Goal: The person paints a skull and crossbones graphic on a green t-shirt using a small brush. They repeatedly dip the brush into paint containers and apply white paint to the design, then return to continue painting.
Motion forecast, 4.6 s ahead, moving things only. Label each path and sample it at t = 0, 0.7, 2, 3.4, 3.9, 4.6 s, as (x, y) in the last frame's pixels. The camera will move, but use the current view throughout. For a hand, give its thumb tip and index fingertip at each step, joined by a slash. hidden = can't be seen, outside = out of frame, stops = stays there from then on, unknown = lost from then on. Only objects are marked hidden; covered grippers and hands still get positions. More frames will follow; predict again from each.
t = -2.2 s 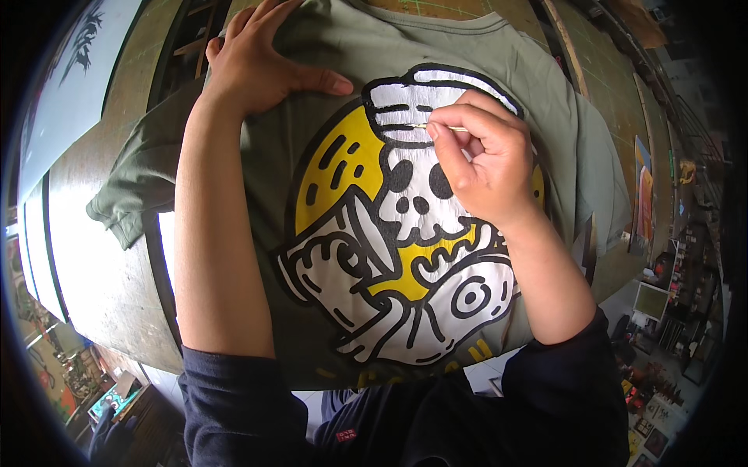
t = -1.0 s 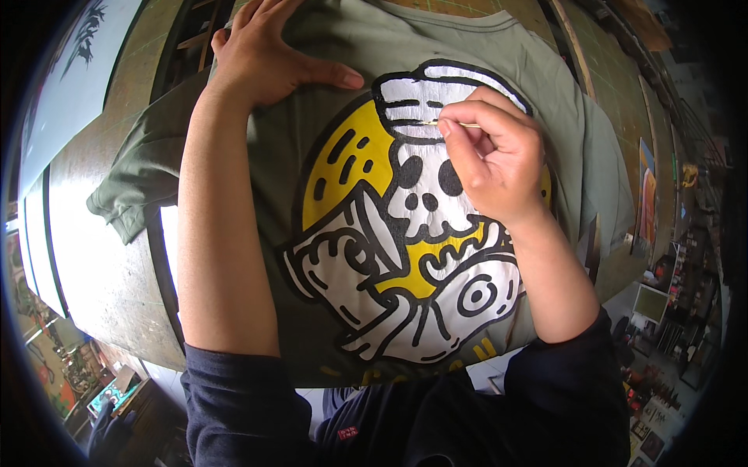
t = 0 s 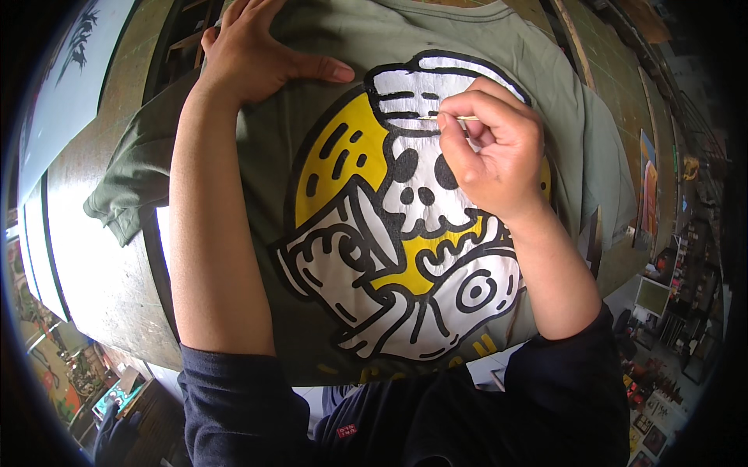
thin wooden paint brush with black tip: (439, 117) (453, 114) (425, 120) (437, 100) (476, 83) (463, 79)
right hand: (445, 124)/(452, 125) (451, 120)/(461, 119) (429, 123)/(431, 121) (444, 105)/(442, 99) (487, 90)/(478, 84) (472, 84)/(464, 82)

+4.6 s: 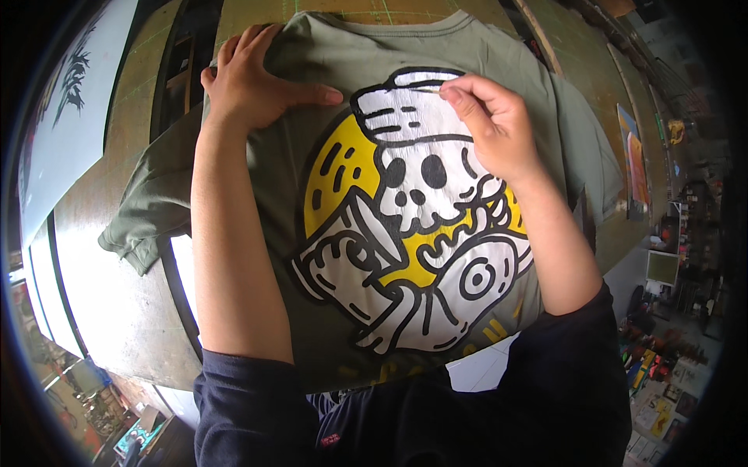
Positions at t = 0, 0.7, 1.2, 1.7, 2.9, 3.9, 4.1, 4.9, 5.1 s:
thin wooden paint brush with black tip: (437, 90) (430, 100) (431, 98) (425, 103) (426, 103) (422, 107) (424, 108) (423, 106) (426, 101)
left hand: (324, 103)/(273, 24) (322, 105)/(272, 24) (319, 105)/(270, 24) (308, 101)/(264, 25) (306, 101)/(265, 24) unknown
right hand: (446, 94)/(439, 93) (446, 103)/(435, 95) (441, 97)/(442, 94) (440, 99)/(439, 100) (439, 102)/(438, 103) (433, 109)/(436, 106) (433, 109)/(437, 107) (432, 109)/(437, 103) (438, 105)/(439, 101)

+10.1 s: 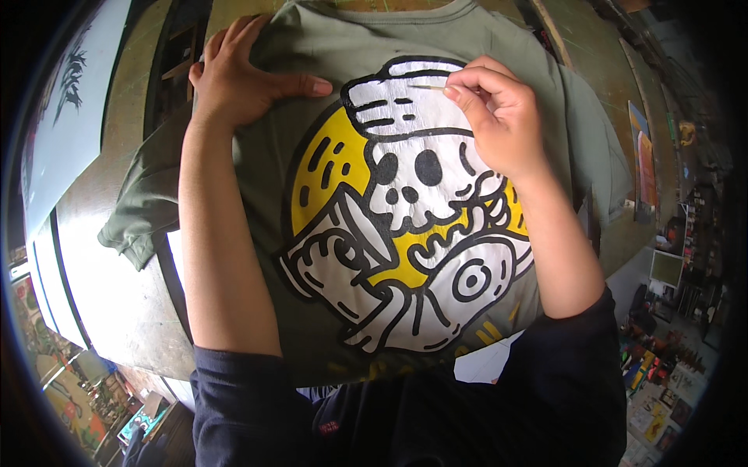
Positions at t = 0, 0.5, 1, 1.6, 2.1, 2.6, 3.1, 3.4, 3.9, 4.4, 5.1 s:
thin wooden paint brush with black tip: (436, 86) (679, 246) (555, 393) (607, 401) (621, 415) (651, 377) (670, 340) (670, 331) (672, 313) (667, 321) (680, 287)
left hand: (308, 95)/(260, 16) (290, 59)/(244, 13) unknown
right hand: (449, 89)/(449, 87) (684, 261)/(669, 251) (553, 396)/(550, 392) (605, 404)/(604, 399) (620, 415)/(620, 412) (649, 377)/(650, 376) (669, 341)/(669, 340) (669, 331)/(669, 330) (672, 313)/(671, 312) (668, 320)/(667, 319) (680, 288)/(680, 288)

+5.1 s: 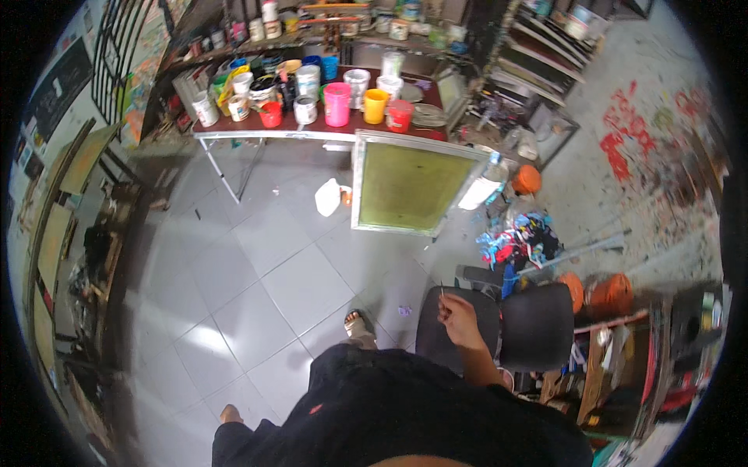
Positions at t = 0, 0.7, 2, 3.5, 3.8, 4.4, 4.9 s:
thin wooden paint brush with black tip: (442, 292) (346, 110) (272, 81) (273, 81) (269, 72) (250, 46) (139, 128)
left hand: (238, 383)/(239, 387) (260, 204)/(260, 213) (211, 151)/(215, 157) (217, 154)/(219, 161) (216, 153)/(219, 161) (219, 188)/(222, 195) (277, 327)/(286, 337)
right hand: (445, 298)/(441, 298) (348, 110)/(347, 112) (275, 80)/(278, 80) (274, 80)/(276, 81) (270, 70)/(274, 72) (251, 45)/(254, 48) (144, 124)/(143, 129)

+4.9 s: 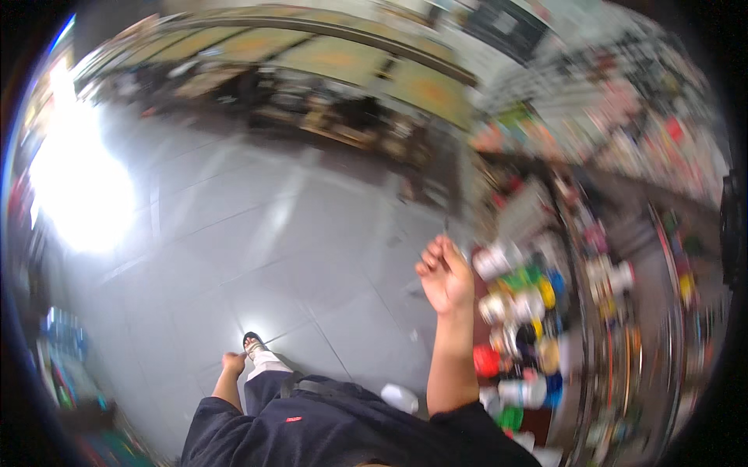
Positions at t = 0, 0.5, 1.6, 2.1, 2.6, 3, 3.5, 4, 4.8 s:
thin wooden paint brush with black tip: (446, 232) (179, 154) (110, 75) (100, 69) (86, 66) (81, 59) (72, 63) (86, 53) (90, 52)
left hand: (242, 352)/(234, 355) (150, 357)/(154, 366) (95, 223)/(95, 233) (79, 161)/(79, 169) unknown
right hand: (452, 241)/(444, 242) (183, 157)/(178, 159) (110, 76)/(109, 78) (100, 69)/(100, 71) (87, 65)/(87, 68) (81, 59)/(80, 61) (73, 63)/(73, 65) (86, 54)/(86, 54) (88, 53)/(89, 53)

